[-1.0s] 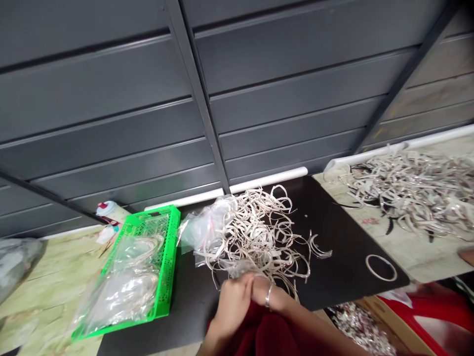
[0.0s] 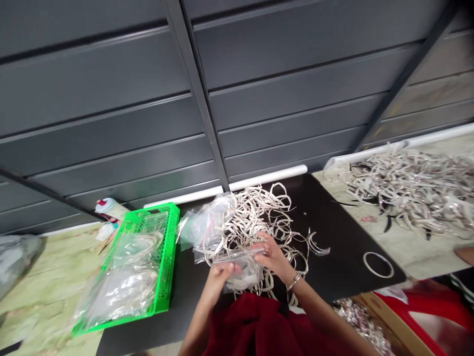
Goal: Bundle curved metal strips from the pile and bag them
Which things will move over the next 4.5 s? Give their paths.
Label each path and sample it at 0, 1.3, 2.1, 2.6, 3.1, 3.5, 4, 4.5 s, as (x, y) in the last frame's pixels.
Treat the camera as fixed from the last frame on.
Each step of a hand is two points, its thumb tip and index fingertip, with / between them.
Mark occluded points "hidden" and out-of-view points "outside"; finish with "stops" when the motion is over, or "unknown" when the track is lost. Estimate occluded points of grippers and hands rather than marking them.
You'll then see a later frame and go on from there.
clear zip bag of curved strips: (241, 269) (250, 273) (248, 269) (219, 269) (123, 291) (127, 290) stops
bundle of curved metal strips: hidden hidden hidden hidden hidden hidden (261, 252) (249, 261)
left hand: (235, 264)/(240, 271) (238, 269)/(240, 274) (230, 260)/(234, 266) (214, 269)/(215, 271) (154, 258)/(151, 260) (227, 270)/(229, 270) (230, 268)/(232, 268) (250, 265)/(247, 258)
right hand: (254, 258)/(250, 244) (260, 260)/(257, 255) (260, 270)/(257, 269) (253, 264)/(252, 263) (260, 277)/(258, 279) (251, 274)/(246, 252) (255, 246)/(254, 243) (250, 254)/(248, 258)

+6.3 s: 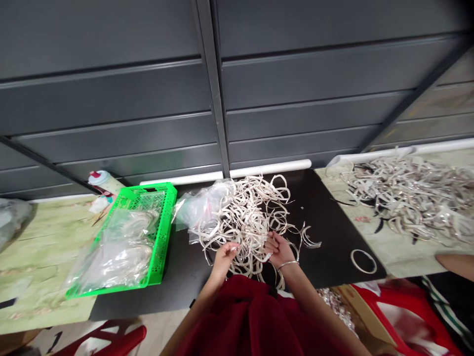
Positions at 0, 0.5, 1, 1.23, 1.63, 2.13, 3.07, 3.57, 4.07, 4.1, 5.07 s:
bundle of curved metal strips: (234, 250) (246, 257) (242, 264) (240, 262) (227, 261) (240, 257) (246, 250) (230, 246) (228, 245) (228, 244) (224, 241)
left hand: (240, 250)/(239, 247) (250, 252)/(250, 256) (240, 255)/(237, 257) (240, 255)/(239, 258) (227, 248)/(230, 251) (237, 249)/(244, 252) (244, 260)/(248, 269) (229, 253)/(234, 261) (226, 251)/(232, 258) (227, 251)/(232, 258) (223, 248)/(229, 255)
right hand: (270, 232)/(270, 237) (268, 236)/(269, 244) (250, 250)/(251, 244) (251, 243)/(252, 242) (251, 239)/(251, 241) (243, 267)/(244, 273) (251, 246)/(252, 254) unknown

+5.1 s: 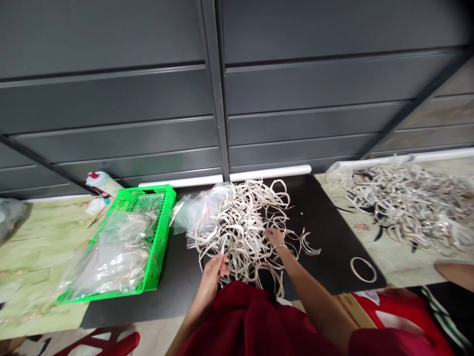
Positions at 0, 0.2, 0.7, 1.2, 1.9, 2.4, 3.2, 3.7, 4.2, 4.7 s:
bundle of curved metal strips: (223, 247) (223, 248) (229, 247) (238, 250) (225, 244) (224, 247) (218, 245) (228, 249) (230, 249) (245, 253)
left hand: (223, 255)/(228, 262) (224, 254)/(228, 261) (229, 257)/(236, 260) (244, 272)/(245, 266) (226, 258)/(234, 257) (233, 261)/(236, 264) (222, 255)/(228, 258) (223, 253)/(233, 256) (234, 265)/(237, 271) (250, 276)/(250, 279)
right hand: (263, 227)/(263, 230) (265, 219)/(261, 220) (251, 245)/(245, 243) (241, 261)/(241, 263) (246, 256)/(248, 254) (231, 273)/(231, 279) (249, 239)/(249, 244) (247, 264)/(244, 267) (238, 270)/(236, 277) (240, 262)/(239, 260)

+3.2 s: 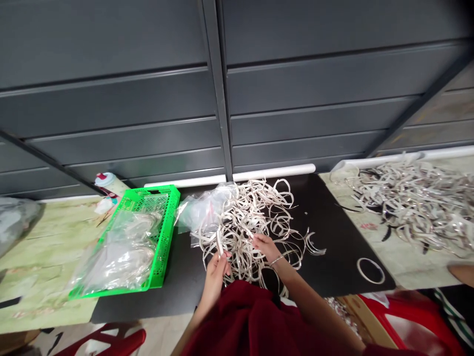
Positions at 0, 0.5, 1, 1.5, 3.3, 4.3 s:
bundle of curved metal strips: (221, 243) (231, 248) (233, 248) (248, 251) (238, 245) (224, 258)
left hand: (225, 253)/(231, 256) (226, 251)/(236, 254) (237, 263)/(240, 269) (252, 274)/(253, 277) (237, 250)/(242, 255) (223, 254)/(227, 262)
right hand: (252, 238)/(252, 243) (250, 262)/(247, 266) (241, 269)/(239, 275) (243, 260)/(242, 259) (269, 240)/(262, 236) (265, 248)/(261, 242)

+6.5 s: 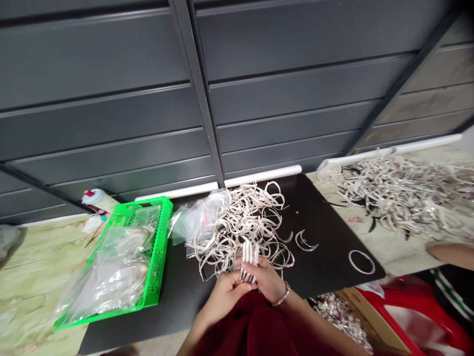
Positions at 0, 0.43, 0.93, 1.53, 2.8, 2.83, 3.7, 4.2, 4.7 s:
bundle of curved metal strips: (250, 260) (250, 262) (250, 261) (252, 263) hidden hidden hidden (240, 252) (256, 251)
clear zip bag: hidden hidden hidden hidden (196, 226) (196, 226) (196, 222) (216, 243) (227, 260)
left hand: (252, 283)/(256, 288) (248, 278)/(254, 289) (253, 286)/(255, 277) (255, 291)/(260, 284) (193, 230)/(190, 228) (193, 230)/(191, 229) (189, 222)/(190, 221) (203, 234)/(198, 238) (219, 248)/(219, 250)
right hand: (242, 265)/(237, 263) (245, 256)/(238, 261) (248, 251)/(239, 258) (240, 281)/(228, 266) unknown

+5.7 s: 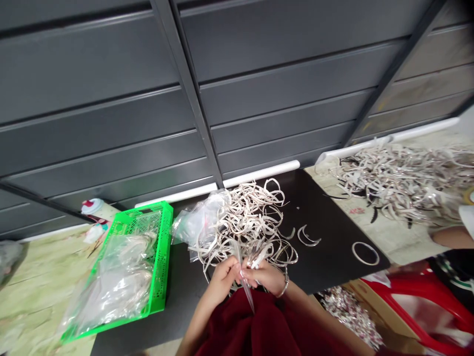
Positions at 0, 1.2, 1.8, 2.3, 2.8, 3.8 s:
bundle of curved metal strips: (259, 256) (285, 246) (264, 258) (250, 265) (239, 269) (240, 259)
clear zip bag: (243, 273) (241, 275) (241, 263) (245, 262) (237, 267) (239, 258)
left hand: (241, 264)/(239, 277) (231, 257)/(235, 261) (242, 260)/(248, 261) (241, 262)/(247, 267) (225, 264)/(223, 254) (229, 263)/(229, 262)
right hand: (243, 273)/(244, 278) (261, 248)/(263, 245) unknown

